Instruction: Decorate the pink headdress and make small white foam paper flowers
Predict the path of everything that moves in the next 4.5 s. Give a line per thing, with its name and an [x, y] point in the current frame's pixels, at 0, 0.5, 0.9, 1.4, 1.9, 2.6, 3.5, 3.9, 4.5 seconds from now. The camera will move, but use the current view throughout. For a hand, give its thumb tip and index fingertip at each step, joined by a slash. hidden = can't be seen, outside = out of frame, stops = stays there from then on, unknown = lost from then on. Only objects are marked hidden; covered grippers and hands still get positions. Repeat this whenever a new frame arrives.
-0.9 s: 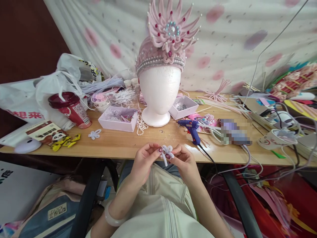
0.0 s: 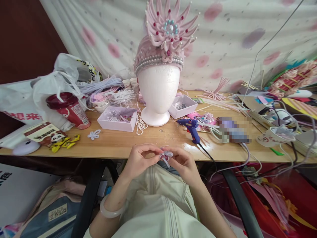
small white foam paper flower: [166, 157] [164, 154] [164, 153] [163, 152] [163, 149] [163, 152] stops
left hand: [163, 156]/[163, 154] [162, 150]/[153, 148] [160, 150]/[150, 148] [157, 150]/[150, 153] [156, 151]/[158, 150] [155, 154]/[160, 152] [157, 155]/[161, 156] [158, 152]/[162, 152] [156, 153]/[162, 154]
right hand: [166, 157]/[163, 148] [165, 156]/[160, 149] [165, 157]/[159, 149] [165, 161]/[160, 149] [164, 155]/[160, 149] [166, 158]/[162, 150] [167, 152]/[171, 149] [167, 152]/[169, 148] [165, 154]/[167, 148]

